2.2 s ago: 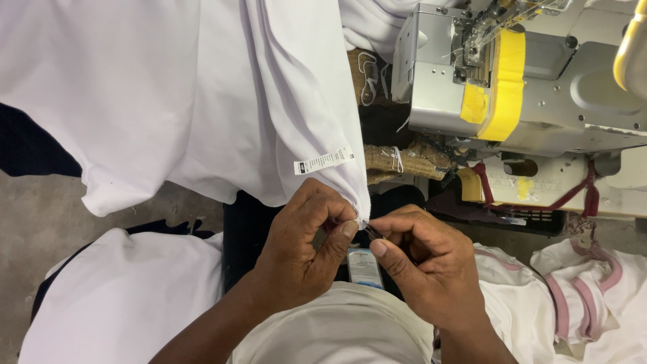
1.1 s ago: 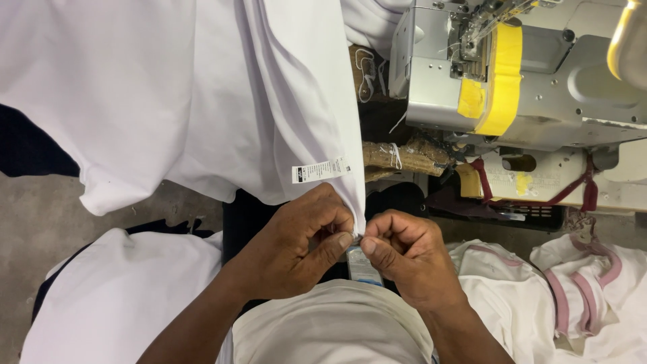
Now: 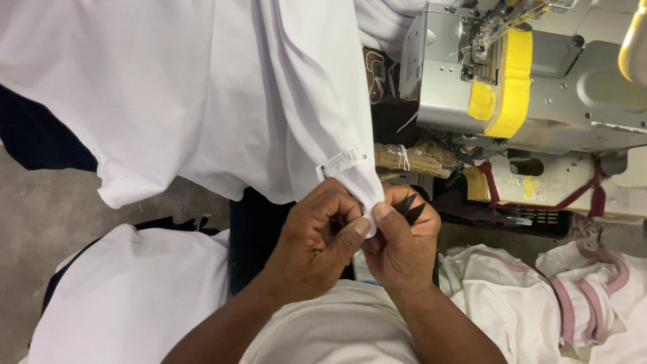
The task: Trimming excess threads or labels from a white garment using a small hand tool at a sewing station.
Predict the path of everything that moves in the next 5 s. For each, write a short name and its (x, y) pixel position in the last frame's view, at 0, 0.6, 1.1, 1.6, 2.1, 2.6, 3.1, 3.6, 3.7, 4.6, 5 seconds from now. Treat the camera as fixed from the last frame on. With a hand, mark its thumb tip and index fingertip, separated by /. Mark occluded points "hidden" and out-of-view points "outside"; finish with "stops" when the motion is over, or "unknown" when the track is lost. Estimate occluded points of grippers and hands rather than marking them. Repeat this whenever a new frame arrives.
white shirt with navy sleeves: (212, 86) (224, 80) (225, 79) (229, 75) (239, 76) (241, 78) (232, 82) (231, 84) (229, 86) (223, 86) (232, 85)
yellow and black thread snips: (404, 214) (424, 206) (417, 201) (412, 214) (399, 225) (396, 226) (399, 242) (411, 207) (407, 205) (426, 204) (419, 245)
left hand: (365, 220)/(350, 235) (379, 211)/(375, 195) (373, 209)/(370, 221) (381, 200)/(374, 200) (385, 202)/(382, 206) (383, 205)/(381, 207) (376, 205)/(379, 199) (377, 218)/(377, 221) (379, 222)/(370, 219) (386, 214)/(382, 223) (383, 214)/(379, 217)
right hand: (380, 206)/(377, 214) (398, 195)/(391, 204) (392, 198)/(389, 208) (409, 229)/(403, 187) (396, 229)/(395, 211) (398, 225)/(393, 218) (394, 220)/(389, 220) (382, 201)/(384, 209) (376, 198)/(381, 210) (406, 196)/(395, 210) (404, 247)/(408, 227)

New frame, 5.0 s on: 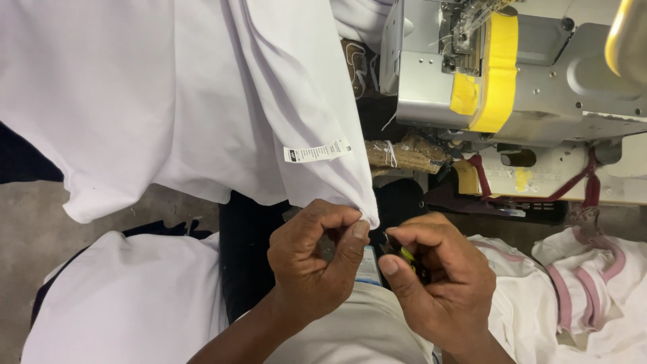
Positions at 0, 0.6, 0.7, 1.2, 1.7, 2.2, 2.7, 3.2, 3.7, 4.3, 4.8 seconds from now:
white shirt with navy sleeves: (190, 93) (193, 94) (194, 95) (195, 95) (195, 97) (194, 99) (193, 99) (187, 97) (184, 97) (206, 79) (192, 64)
yellow and black thread snips: (404, 253) (396, 244) (395, 242) (396, 247) (391, 244) (389, 242) (403, 233) (390, 216) (376, 213) (429, 211) outside
left hand: (364, 223)/(360, 227) (367, 227)/(363, 233) (367, 228)/(362, 233) (365, 230)/(361, 236) (361, 231)/(358, 236) (358, 232)/(356, 237) (354, 235)/(353, 241) (349, 232)/(345, 240) (342, 210)/(328, 234) (354, 231)/(364, 222) (312, 229)/(303, 217)
right hand: (388, 257)/(393, 234) (378, 246)/(383, 231) (377, 246)/(382, 232) (378, 249)/(380, 236) (374, 247)/(376, 240) (370, 244)/(373, 237) (385, 244)/(378, 226) (369, 210)/(365, 221) (359, 199)/(357, 209) (391, 207)/(393, 218) (636, 12)/outside

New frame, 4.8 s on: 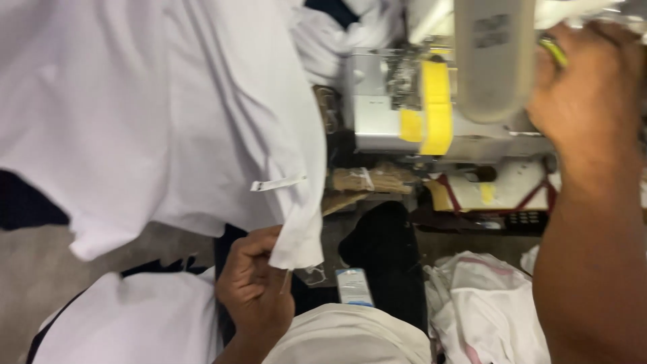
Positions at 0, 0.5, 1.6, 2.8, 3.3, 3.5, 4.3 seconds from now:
white shirt with navy sleeves: (177, 121) (162, 129) (171, 148) (218, 87) (221, 66) (213, 76) (211, 87)
yellow and black thread snips: (553, 51) hidden hidden (571, 66) stops
left hand: (286, 253)/(279, 243) (283, 258)/(281, 249) (278, 273)/(281, 253) (394, 79)/(381, 71) (383, 47)/(368, 55) (388, 50)/(374, 50) (381, 34)/(379, 34)
right hand: (537, 55)/(547, 42) (326, 252)/(319, 246) (344, 247)/(338, 241) (414, 186)/(400, 176) (399, 181)/(392, 176) (402, 173)/(392, 167) (392, 172)/(391, 158)

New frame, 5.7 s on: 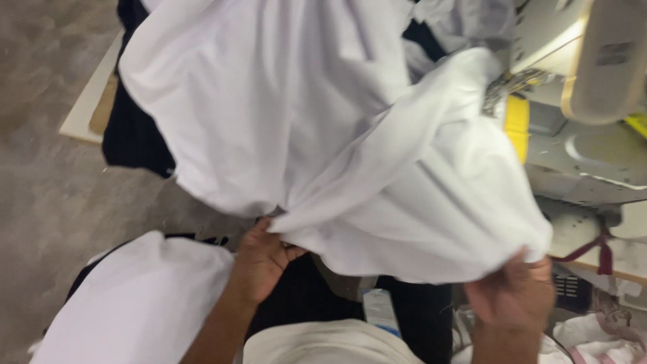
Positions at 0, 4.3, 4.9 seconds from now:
white shirt with navy sleeves: (329, 131) (325, 105) (349, 89)
left hand: (281, 235)/(281, 218) (372, 311)/(342, 275) (285, 127)/(297, 112)
right hand: (516, 250)/(516, 205) (441, 189)/(446, 169) (433, 188)/(435, 174)

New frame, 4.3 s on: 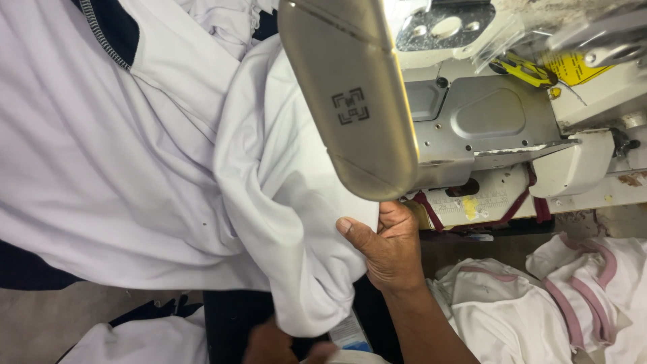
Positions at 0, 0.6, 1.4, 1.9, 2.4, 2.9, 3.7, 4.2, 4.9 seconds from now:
left hand: (334, 349)/(297, 315) (120, 226)/(147, 188) (266, 302)/(268, 282) (202, 264)/(139, 249) (126, 246)/(153, 214) (229, 302)/(222, 273) (311, 295)/(323, 282) (213, 223)/(155, 202) (272, 244)/(231, 229)
right hand: (341, 222)/(344, 190) (335, 220)/(337, 198) (355, 217)/(349, 188) (351, 212)/(346, 187) (344, 213)/(345, 190) stops

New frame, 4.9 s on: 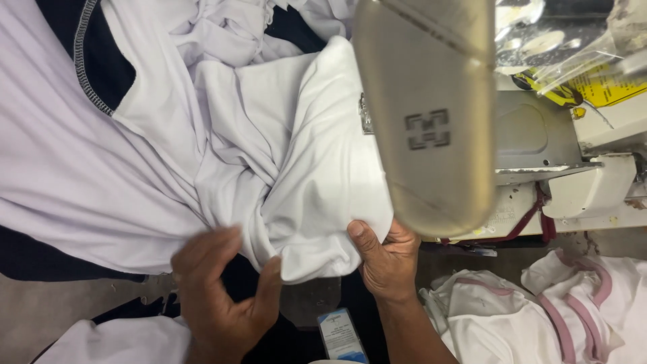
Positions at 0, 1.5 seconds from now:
white shirt with navy sleeves: (202, 152) (183, 141)
left hand: (276, 257)/(233, 240) (359, 162)/(343, 141)
right hand: (353, 225)/(354, 209) (372, 211)/(373, 205)

